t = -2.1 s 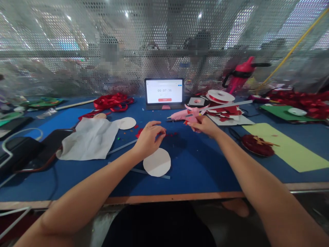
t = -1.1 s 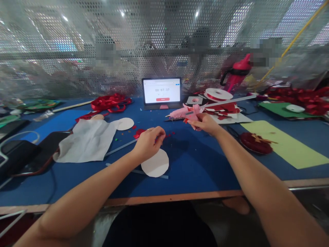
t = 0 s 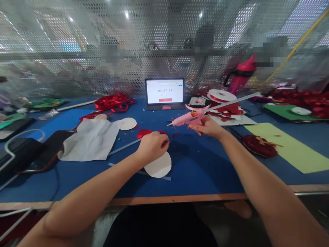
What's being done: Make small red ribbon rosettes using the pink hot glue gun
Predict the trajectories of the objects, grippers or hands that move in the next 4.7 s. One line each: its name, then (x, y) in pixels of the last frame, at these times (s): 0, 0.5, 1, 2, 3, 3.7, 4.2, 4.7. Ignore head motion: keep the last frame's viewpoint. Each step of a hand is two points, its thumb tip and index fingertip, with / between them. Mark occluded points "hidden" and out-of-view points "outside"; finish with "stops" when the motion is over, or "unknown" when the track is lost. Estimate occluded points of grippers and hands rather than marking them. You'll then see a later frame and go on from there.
pink hot glue gun: (189, 119) (191, 120) (194, 130) (190, 134) (191, 133) (189, 133) (191, 126) (192, 120)
right hand: (189, 126)/(194, 130) (188, 128)/(195, 130) (194, 138)/(202, 138) (191, 140)/(203, 141) (192, 139)/(204, 140) (190, 140)/(197, 140) unknown

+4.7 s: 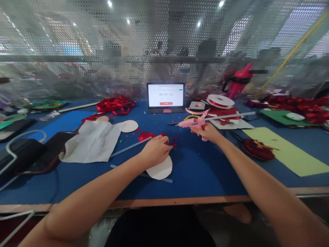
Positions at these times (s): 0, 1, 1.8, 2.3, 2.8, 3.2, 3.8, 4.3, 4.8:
left hand: (171, 148)/(172, 149) (171, 149)/(170, 152) (168, 148)/(171, 148) (171, 144)/(170, 144) (172, 144)/(173, 144) stops
right hand: (192, 128)/(195, 133) (179, 145)/(180, 144) (180, 143)/(181, 143) (180, 143)/(181, 143) (182, 142)/(180, 143) (181, 143)/(180, 144) (179, 142)/(178, 140) (180, 143)/(178, 143) (180, 143)/(179, 143)

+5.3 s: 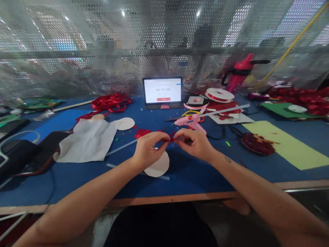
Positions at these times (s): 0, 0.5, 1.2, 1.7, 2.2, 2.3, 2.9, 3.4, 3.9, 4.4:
small red ribbon piece: (172, 139) (172, 140) (171, 142) (168, 144) (172, 145) (172, 145) (170, 143) (171, 142) (172, 140) (159, 131)
left hand: (167, 140)/(170, 141) (166, 143)/(171, 140) (166, 147)/(171, 141) (166, 149)/(171, 144) (170, 148)/(170, 150) (172, 148)/(170, 151) (167, 145)/(167, 151) (172, 143)/(169, 146) (173, 142)/(171, 143) (160, 127)/(158, 128)
right hand: (176, 142)/(175, 141) (176, 145)/(173, 142) (176, 144)/(175, 145) (174, 150)/(172, 148) (175, 145)/(175, 147) (175, 146)/(175, 148) (174, 145)/(172, 146) (175, 142)/(173, 144) (175, 141)/(176, 143) (179, 133)/(179, 136)

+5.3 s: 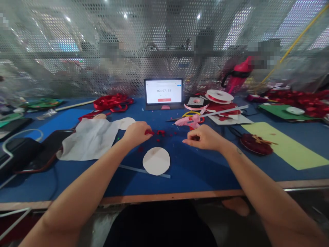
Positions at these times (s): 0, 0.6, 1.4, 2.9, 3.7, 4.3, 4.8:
pink hot glue gun: (191, 121) (191, 121) (194, 118) (193, 131) (194, 130) (192, 132) (190, 132)
small red ribbon piece: (172, 134) (172, 134) (178, 143) (176, 145) stops
left hand: (151, 133)/(151, 132) (157, 130)/(158, 133) (175, 152)/(179, 148) (176, 154)/(175, 155) stops
right hand: (184, 142)/(196, 145) (205, 133)/(215, 136) (195, 128)/(199, 130) (195, 139)/(205, 140) (196, 139)/(204, 141) (195, 140)/(206, 142) (192, 141)/(205, 143)

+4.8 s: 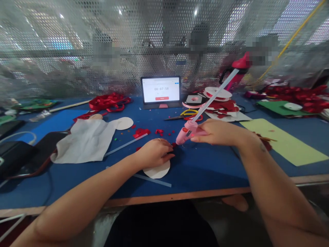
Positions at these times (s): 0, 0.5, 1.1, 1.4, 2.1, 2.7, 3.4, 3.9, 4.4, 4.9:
pink hot glue gun: (188, 131) (193, 121) stops
left hand: (174, 156)/(174, 154) (174, 156)/(173, 155) (174, 156)/(173, 156) (174, 156)/(174, 155) (174, 156)/(172, 156) (169, 150)/(171, 149) (170, 145)/(172, 146) (168, 141)/(171, 142) (170, 143)/(172, 145) (170, 144)/(173, 146)
right hand: (191, 140)/(204, 142) (196, 130)/(199, 130) (189, 126)/(194, 128) (197, 141)/(204, 141) (179, 146)/(179, 145) (180, 143)/(181, 144) (180, 145)/(180, 146) (181, 140)/(182, 139) (178, 143)/(177, 142) (179, 143)/(176, 144)

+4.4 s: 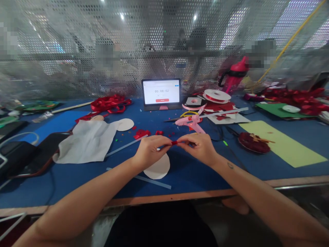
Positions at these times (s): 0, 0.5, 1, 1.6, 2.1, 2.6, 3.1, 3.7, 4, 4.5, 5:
small red ribbon piece: (174, 143) (174, 144) (173, 145) (172, 146) (170, 146) (170, 148) (171, 148) (174, 145) (163, 137) (150, 132) (147, 133)
left hand: (171, 144)/(172, 146) (170, 144)/(173, 146) (170, 146)/(170, 144) (168, 147)/(170, 144) (167, 150)/(172, 146) (167, 150)/(170, 148) (167, 149)/(166, 154) (174, 148)/(173, 149) (164, 136)/(164, 138) (149, 128)/(151, 127) (142, 145)/(141, 144)
right hand: (178, 144)/(177, 143) (179, 144)/(176, 145) (178, 146)/(175, 146) (177, 146)/(176, 145) (176, 149)/(175, 149) (176, 150)/(176, 152) (175, 148)/(175, 149) (175, 146)/(175, 146) (176, 142)/(174, 141) (166, 128)/(164, 129) (159, 157)/(164, 149)

